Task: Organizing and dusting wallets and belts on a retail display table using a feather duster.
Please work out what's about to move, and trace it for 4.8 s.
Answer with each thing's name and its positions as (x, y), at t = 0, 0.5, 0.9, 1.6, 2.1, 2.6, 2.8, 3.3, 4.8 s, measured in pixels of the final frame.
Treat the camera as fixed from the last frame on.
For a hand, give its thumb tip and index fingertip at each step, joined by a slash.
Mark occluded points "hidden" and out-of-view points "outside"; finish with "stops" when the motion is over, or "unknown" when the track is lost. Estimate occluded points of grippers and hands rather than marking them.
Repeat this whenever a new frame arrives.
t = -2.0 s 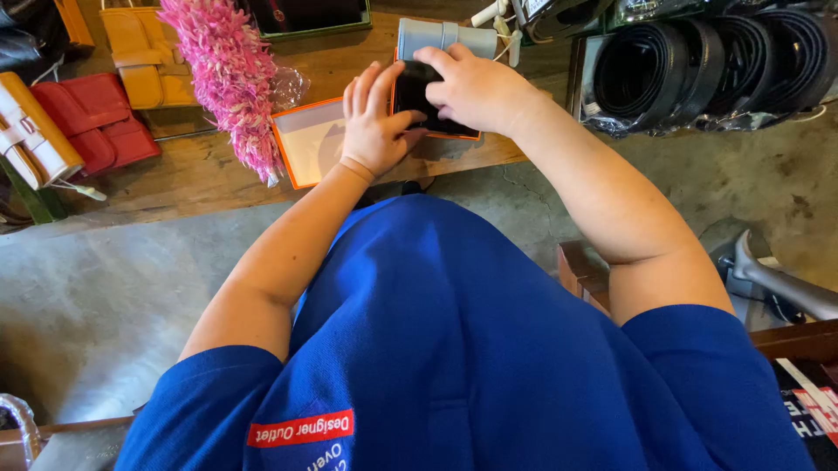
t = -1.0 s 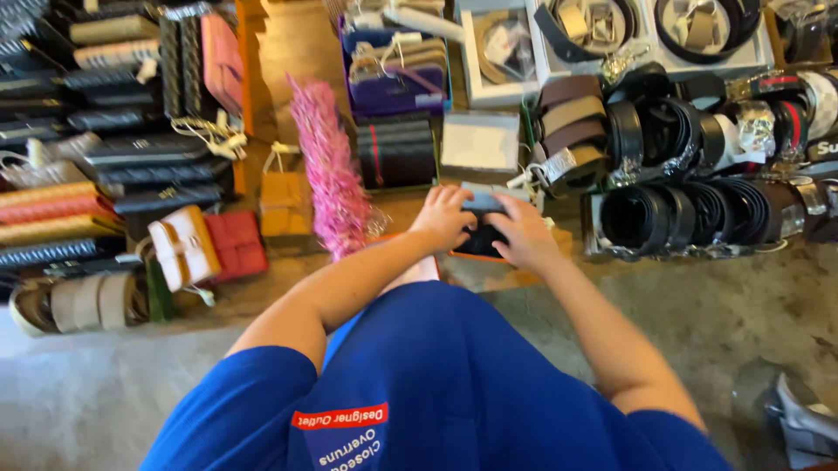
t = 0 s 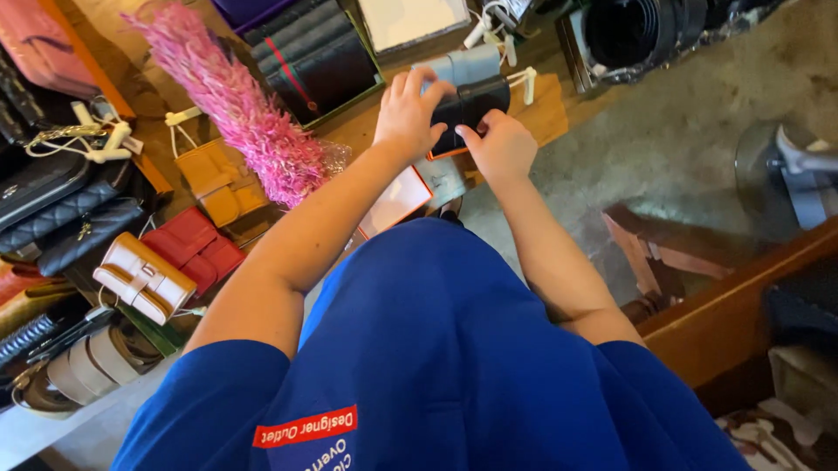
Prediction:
black strap wallet: (471, 110) (478, 101) (478, 103) (482, 102) (480, 98) (478, 97) (476, 95) (486, 92) (492, 91)
light blue strap wallet: (461, 68) (474, 61) (474, 62) (471, 61) (476, 58) (475, 56) (474, 55) (483, 52) (487, 53)
left hand: (441, 130)/(450, 91) (446, 126)/(464, 71) (449, 133)/(469, 71) (454, 122)/(478, 75) (448, 129)/(461, 57) (448, 125)/(468, 63) (454, 132)/(473, 66) (475, 121)/(480, 76) (473, 123)/(479, 77)
right hand: (459, 130)/(484, 133) (466, 126)/(474, 127) (460, 129)/(469, 121) (464, 126)/(465, 127) (480, 122)/(486, 119) stops

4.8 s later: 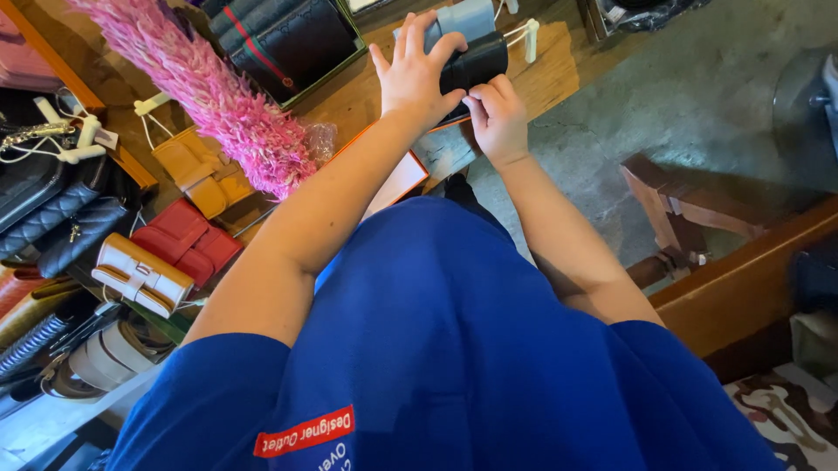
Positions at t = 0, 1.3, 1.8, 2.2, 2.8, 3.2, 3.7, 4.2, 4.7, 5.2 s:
pink feather duster: (213, 89) (198, 74) (157, 124) (117, 190) (6, 128) (4, 113) (16, 97) (29, 101) (35, 126) (35, 102)
black strap wallet: (474, 63) (445, 85) (462, 86) (335, 38) (141, 6) outside outside outside outside outside
light blue strap wallet: (462, 21) (432, 36) (454, 37) outside outside outside hidden hidden hidden hidden
orange display box: (452, 120) (444, 116) (453, 119) (316, 73) (184, 45) (116, 50) outside outside outside outside
left hand: (456, 98)/(459, 47) (259, 109)/(193, 80) (201, 172)/(152, 139) (141, 231)/(110, 195) (56, 199)/(9, 162) (42, 197)/(5, 156) (47, 191)/(16, 150) (59, 197)/(28, 156) (66, 209)/(37, 168) (62, 197)/(33, 155)
right hand: (467, 99)/(472, 97) (481, 97)/(493, 77) (494, 105)/(506, 102) (378, 68)/(385, 66) (192, 8)/outside (134, 50)/(107, 38) outside outside outside outside

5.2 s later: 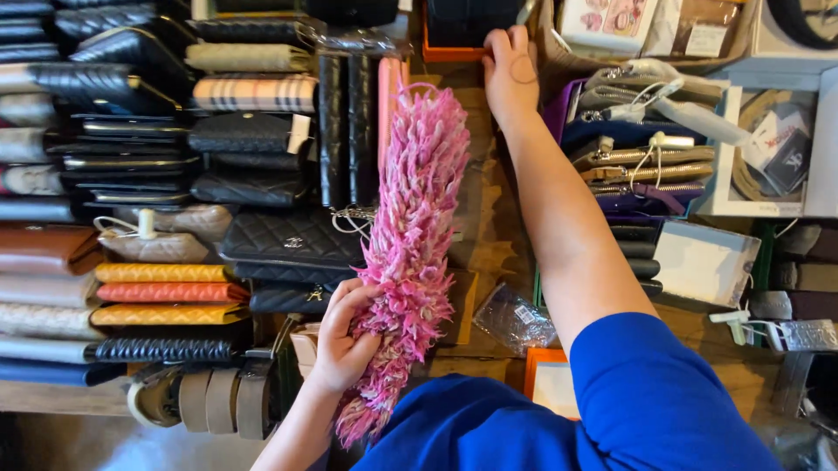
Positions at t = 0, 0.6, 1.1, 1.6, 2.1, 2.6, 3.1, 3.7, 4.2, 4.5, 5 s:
pink feather duster: (412, 249) (417, 215) (563, 205) (797, 329) (810, 381) (692, 309) (561, 267) (790, 398) (698, 292) (717, 303) (718, 317)
orange box with white interior: (553, 383) (553, 383) (553, 383) (553, 383) (553, 383) (553, 383) (553, 383) (553, 383) (553, 383) (553, 383) (533, 367)
clear plastic wrapper: (515, 319) (515, 319) (515, 319) (515, 319) (515, 319) (515, 319) (515, 319) (515, 319) (515, 319) (494, 317) (444, 340)
gray box lid with white interior: (704, 264) (704, 264) (704, 264) (704, 264) (669, 292) (594, 331) (527, 333) (666, 385) (657, 345) stops
left hand: (369, 333)/(379, 292) (389, 302)/(394, 264) (531, 361)/(547, 339) (624, 309)/(663, 277) (618, 310)/(615, 306) (550, 346)/(559, 341) (513, 333)/(524, 318) (615, 383)/(631, 384) (524, 297)/(528, 277) (500, 330)/(496, 302) (429, 351)/(410, 329)
right hand: (486, 59)/(489, 45) (491, 105)/(506, 86) (554, 309)/(555, 288) (721, 418)/(737, 405) outside/(768, 470) (670, 414)/(681, 406) (574, 386)/(578, 374) (669, 428)/(687, 425) (683, 384)/(721, 367) (686, 378)/(752, 377) (543, 384)/(539, 380)

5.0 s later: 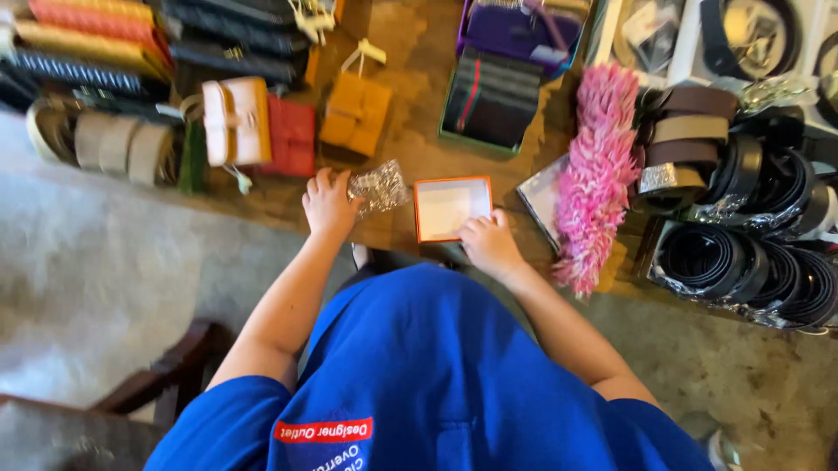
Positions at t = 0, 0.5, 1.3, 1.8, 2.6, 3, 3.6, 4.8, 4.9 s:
orange box with white interior: (453, 209) (431, 179) (432, 198) (462, 217) (511, 211) (573, 210) (563, 238) (497, 192) (487, 194)
orange box lid: hidden (414, 185) (419, 194) (449, 211) (493, 181) (493, 181) (493, 181) (465, 201) (458, 203)
clear plastic wrapper: (377, 188) (364, 188) (364, 188) (364, 188) (395, 185) (421, 202) (497, 183) hidden hidden
left hand: (361, 202)/(346, 172) (410, 203)/(423, 145) (410, 198)/(437, 132) (444, 222)/(472, 156) (386, 191)/(384, 159) (419, 195)/(413, 188) (493, 181)/(483, 159) (477, 204)/(457, 152) (465, 215)/(444, 158)
right hand: (462, 243)/(459, 238) (420, 206)/(427, 211) (453, 195)/(461, 198) (473, 212)/(475, 204) (536, 211)/(540, 198) (596, 225)/(603, 216) (578, 254)/(592, 246) (531, 198)/(530, 179) (524, 196)/(525, 180)

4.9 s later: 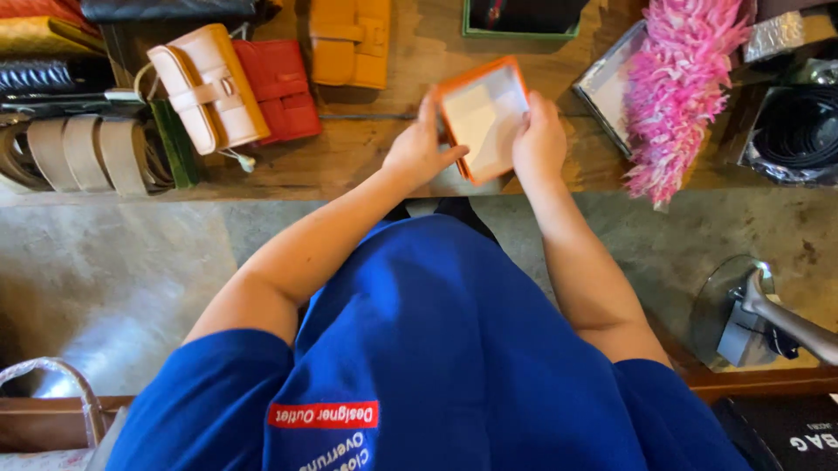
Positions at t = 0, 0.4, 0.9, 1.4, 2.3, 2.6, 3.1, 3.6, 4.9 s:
pink feather duster: (681, 85) (681, 85) (681, 85) (692, 15) (631, 83) (607, 122) (691, 87) (637, 70) (637, 70)
orange box with white interior: (484, 120) (470, 126) (430, 151) stops
tan strap wallet: (209, 89) (209, 89) (224, 87) (243, 85) (447, 107) (454, 150) (417, 97) (445, 102) (448, 94)
tan strap wallet: (350, 41) (350, 41) (350, 41) (350, 41) (350, 41) (350, 41) (350, 41) (350, 41) (332, 21)
left hand: (462, 152)/(425, 83) (442, 145)/(436, 100) (265, 110)/(175, 67) (254, 102)/(157, 83) (433, 160)/(417, 98) (416, 163)/(443, 133) (359, 123)/(389, 82) (411, 116)/(430, 74) (359, 62)/outside
right hand: (529, 115)/(528, 94) (506, 116)/(509, 86) (494, 84)/(507, 50) (657, 139)/(711, 121) (610, 194)/(616, 183) (626, 209)/(634, 198) (648, 135)/(665, 120) (447, 131)/(475, 73) (513, 114)/(550, 85)

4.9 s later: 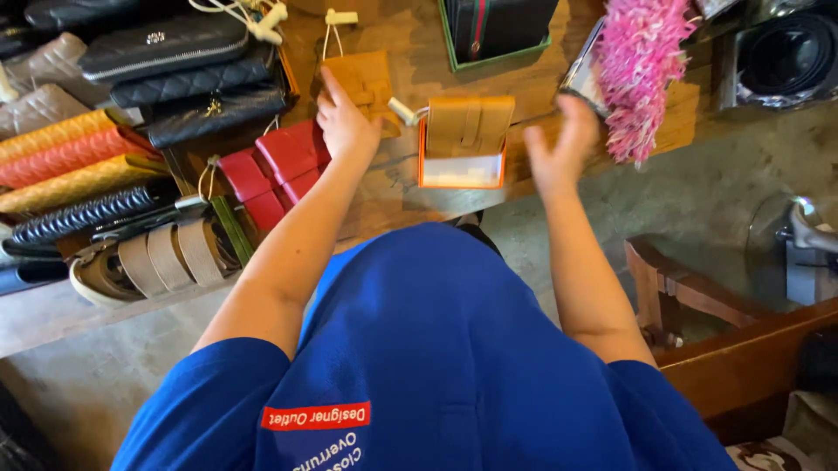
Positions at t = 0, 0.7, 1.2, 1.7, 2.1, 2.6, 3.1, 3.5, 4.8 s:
pink feather duster: (642, 65) (643, 32) (647, 97) (656, 91) (664, 82) stops
orange box with white interior: (461, 165) (461, 165) (461, 165) (461, 165) (477, 186) (443, 174) (418, 121) (399, 32) outside
tan strap wallet: (469, 127) (469, 127) (469, 127) (469, 127) (469, 127) (452, 103) (414, 50) outside outside
tan strap wallet: (363, 92) (332, 65) (510, 170) (486, 159) (497, 162) (449, 144) (412, 83) outside outside
left hand: (383, 119)/(320, 66) (336, 83)/(311, 61) (479, 189)/(499, 140) (452, 161)/(476, 136) (465, 172)/(484, 140) (426, 203)/(438, 189) (397, 136)/(404, 122) (381, 39)/(387, 29) unknown
right hand: (532, 131)/(563, 99) (624, 148)/(640, 130) (641, 157)/(644, 148) (627, 145)/(683, 112) (509, 185)/(528, 130) (476, 154)/(481, 113) (440, 158)/(428, 128) (429, 148)/(416, 108) outside

